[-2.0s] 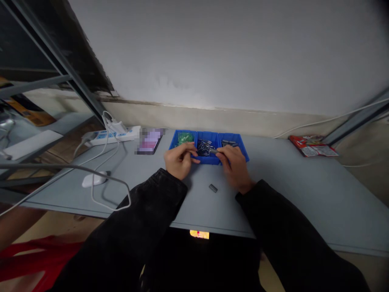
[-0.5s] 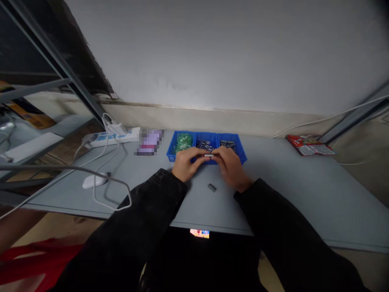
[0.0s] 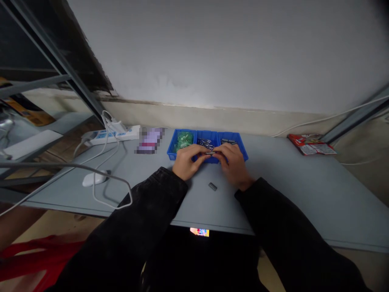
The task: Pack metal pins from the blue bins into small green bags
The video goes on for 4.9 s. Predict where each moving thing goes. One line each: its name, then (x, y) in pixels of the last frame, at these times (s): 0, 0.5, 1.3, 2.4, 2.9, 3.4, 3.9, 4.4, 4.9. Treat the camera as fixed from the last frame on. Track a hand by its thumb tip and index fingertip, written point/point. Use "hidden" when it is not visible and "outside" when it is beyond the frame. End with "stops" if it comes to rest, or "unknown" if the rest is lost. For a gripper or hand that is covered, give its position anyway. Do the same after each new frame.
small metal pin: (210, 152) (236, 141) hidden hidden hidden hidden hidden hidden hidden
short gray metal pin: (213, 187) (212, 175) (210, 159) (211, 156) (212, 156) (211, 155) (232, 139) hidden hidden
blue plastic bin: (183, 143) (183, 143) (183, 143) (183, 143) (183, 143) (183, 143) (183, 143) (183, 146) (164, 167)
pile of small green bags: (184, 140) (184, 140) (184, 140) (184, 140) (184, 140) (184, 140) (184, 140) (184, 140) (164, 167)
left hand: (210, 156)/(211, 153) (215, 192)/(214, 182) (212, 160)/(210, 159) (211, 157)/(210, 157) (212, 159)/(211, 157) (211, 158)/(210, 156) (194, 141)/(194, 140) (174, 145)/(170, 145) (155, 168)/(151, 167)
right hand: (213, 153)/(212, 154) (240, 140)/(238, 137) (212, 158)/(212, 161) (215, 155)/(210, 155) (215, 154)/(212, 158) (212, 156)/(209, 156) (234, 142)/(233, 140) (238, 142)/(239, 136) (230, 164)/(225, 164)

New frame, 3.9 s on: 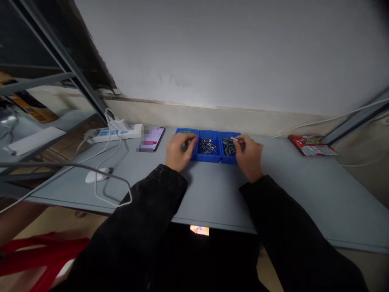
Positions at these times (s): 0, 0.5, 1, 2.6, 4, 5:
blue plastic bin: (186, 139) (185, 145) (167, 164) (176, 143) (184, 141) (184, 141)
pile of small green bags: (185, 144) (185, 144) (168, 163) (210, 183) (209, 186) (206, 178)
left hand: (196, 139)/(197, 139) (176, 144)/(172, 143) (158, 165)/(154, 165) (165, 140)/(164, 140) (199, 216)/(207, 180) (216, 204)/(227, 178)
right hand: (236, 141)/(235, 139) (240, 141)/(241, 136) (232, 163)/(227, 162) (200, 203)/(192, 190) unknown

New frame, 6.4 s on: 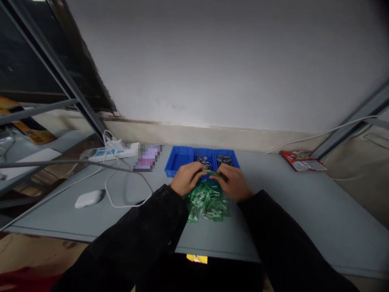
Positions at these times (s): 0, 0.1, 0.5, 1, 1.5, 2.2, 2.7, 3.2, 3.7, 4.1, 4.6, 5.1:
left hand: (206, 172)/(208, 171) (207, 173)/(208, 171) (207, 173)/(208, 172) (207, 172)/(207, 173) (208, 172)/(209, 170) (209, 174)/(209, 172) (208, 173)/(208, 170) (206, 169)/(205, 163) (209, 172)/(209, 163) (208, 171)/(207, 170) (208, 171)/(208, 165) (208, 171)/(208, 163)
right hand: (211, 175)/(219, 180) (212, 174)/(220, 180) (212, 176)/(221, 182) (212, 176)/(218, 181) (213, 176)/(219, 182) (213, 174)/(216, 178) (214, 174)/(215, 174) (216, 172)/(214, 163) (220, 168)/(215, 164) (214, 172)/(214, 170) (214, 171)/(216, 172) (219, 167)/(221, 173)

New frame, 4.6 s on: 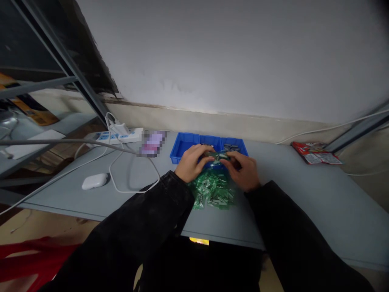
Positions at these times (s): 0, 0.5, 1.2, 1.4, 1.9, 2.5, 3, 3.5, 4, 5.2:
small green bag: (218, 157) (220, 154) (221, 155) (217, 156) (219, 154) (222, 151) stops
left hand: (215, 159)/(215, 152) (215, 159)/(216, 151) (213, 156)/(215, 155) (212, 155)/(212, 154) (212, 155)/(211, 151) (213, 155)/(210, 147) (198, 160)/(211, 160) (199, 167)/(209, 171) (202, 162)/(213, 163) (197, 160)/(208, 161)
right hand: (222, 159)/(223, 161) (227, 155)/(229, 161) (231, 157)/(229, 159) (227, 161)/(224, 156) (224, 160)/(227, 166) (228, 157)/(232, 164) stops

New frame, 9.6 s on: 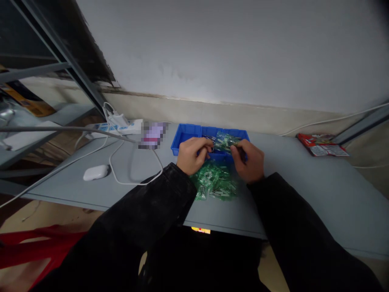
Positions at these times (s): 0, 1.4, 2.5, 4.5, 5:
small green bag: (226, 141) (222, 152) (224, 152) (221, 153) (217, 149)
left hand: (203, 148)/(214, 149) (219, 149)/(219, 147) (218, 153)/(213, 156) stops
right hand: (232, 148)/(235, 154) (221, 156)/(225, 160) (221, 155)/(224, 159) unknown

